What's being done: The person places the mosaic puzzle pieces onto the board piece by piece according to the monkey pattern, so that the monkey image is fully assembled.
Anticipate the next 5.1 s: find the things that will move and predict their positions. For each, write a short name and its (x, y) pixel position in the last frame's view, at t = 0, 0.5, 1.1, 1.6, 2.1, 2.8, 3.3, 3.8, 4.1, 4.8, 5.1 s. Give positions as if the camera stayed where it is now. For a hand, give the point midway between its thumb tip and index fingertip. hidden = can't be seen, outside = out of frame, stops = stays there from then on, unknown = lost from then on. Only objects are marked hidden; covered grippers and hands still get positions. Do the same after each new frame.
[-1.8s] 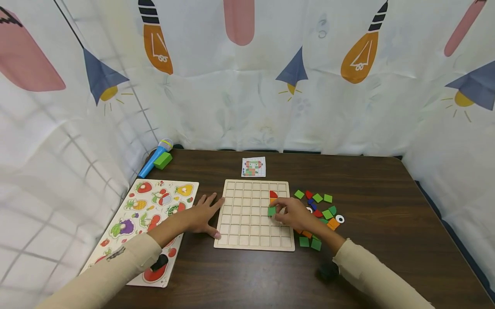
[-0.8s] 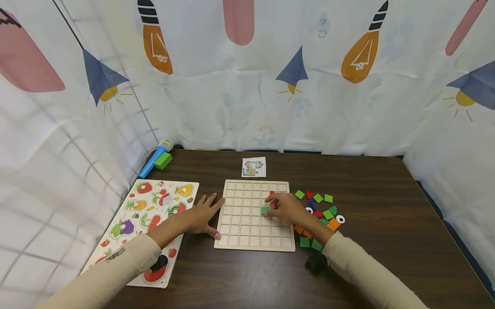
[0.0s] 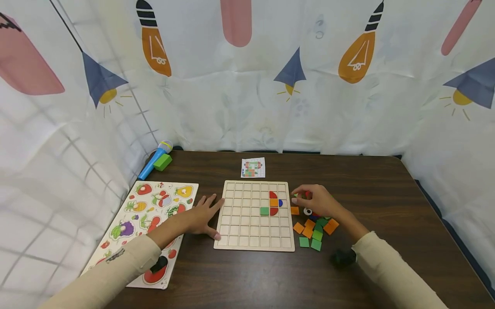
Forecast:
round white eye tile: (339, 219) (339, 219) (339, 219) (339, 219) (341, 219) (358, 219) (357, 217) (353, 218) (337, 216) (300, 212) (291, 212)
right hand: (286, 200) (307, 196) (330, 214) (338, 222) (334, 223) (351, 218) (350, 218) (341, 220) (324, 222) (288, 218) (282, 215)

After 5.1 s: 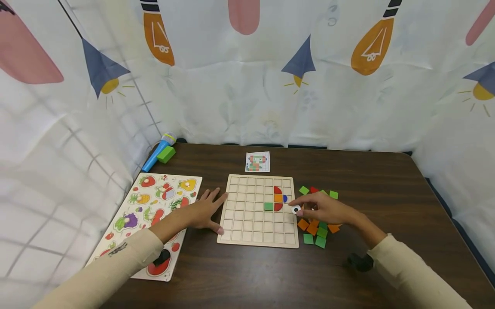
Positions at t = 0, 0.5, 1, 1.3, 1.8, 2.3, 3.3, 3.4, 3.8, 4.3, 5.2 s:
round white eye tile: (296, 209) (288, 209) (279, 205) (274, 197) (270, 196) stops
right hand: (287, 212) (278, 215) (270, 208) (266, 201) (259, 199) (260, 199) (262, 200) (262, 200) (261, 210) (259, 211) (292, 199)

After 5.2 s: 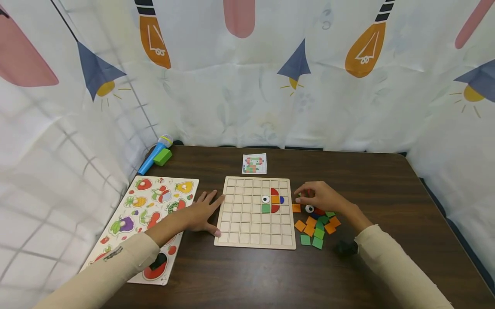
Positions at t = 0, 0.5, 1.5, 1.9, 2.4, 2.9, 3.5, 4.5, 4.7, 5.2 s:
lime green square tile: (301, 191) (301, 191) (301, 191) (301, 192) (301, 192) (300, 192) (296, 189) (271, 188) (267, 188) (265, 191)
right hand: (289, 200) (304, 197) (295, 191) (294, 193) (294, 194) (293, 194) (289, 190) (263, 190) (260, 190) (258, 192)

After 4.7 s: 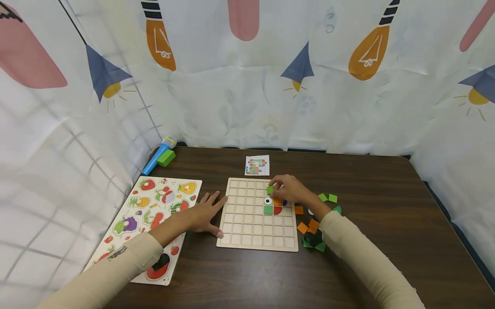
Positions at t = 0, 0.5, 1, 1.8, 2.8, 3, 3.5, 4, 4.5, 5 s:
lime green square tile: (333, 198) (333, 198) (333, 198) (333, 198) (334, 198) (333, 198) (318, 193) (290, 194) (273, 193) (263, 192)
right hand: (262, 191) (261, 194) (267, 190) (324, 198) (325, 200) (324, 199) (307, 197) (283, 195) (265, 194) (254, 194)

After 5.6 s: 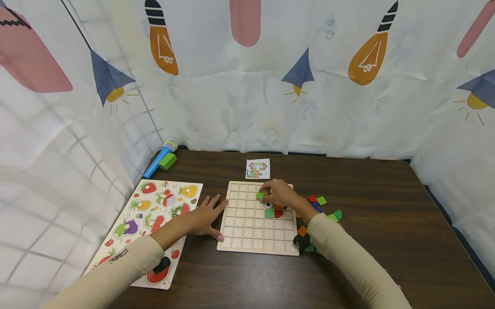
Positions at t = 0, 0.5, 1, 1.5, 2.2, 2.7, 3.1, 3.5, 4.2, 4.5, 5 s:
lime green square tile: (322, 200) (322, 200) (322, 200) (322, 200) (322, 200) (322, 201) (321, 201) (320, 199) (298, 195) (280, 194) (259, 194)
right hand: (252, 198) (252, 198) (253, 195) (278, 188) (316, 200) (315, 201) (314, 202) (314, 201) (289, 197) (271, 196) (251, 195)

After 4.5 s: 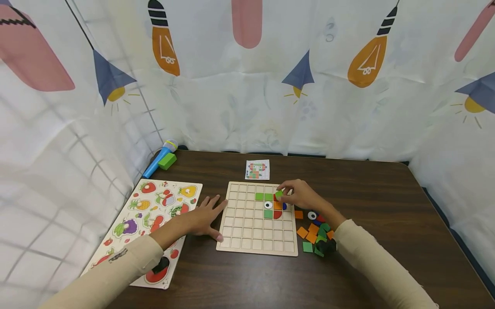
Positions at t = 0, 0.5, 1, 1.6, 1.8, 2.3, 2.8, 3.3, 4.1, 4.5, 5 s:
lime green square tile: (279, 195) (259, 195) (251, 195) stops
right hand: (271, 197) (251, 196) (243, 197) (243, 198) (243, 198) (246, 194) (279, 194) (304, 200) stops

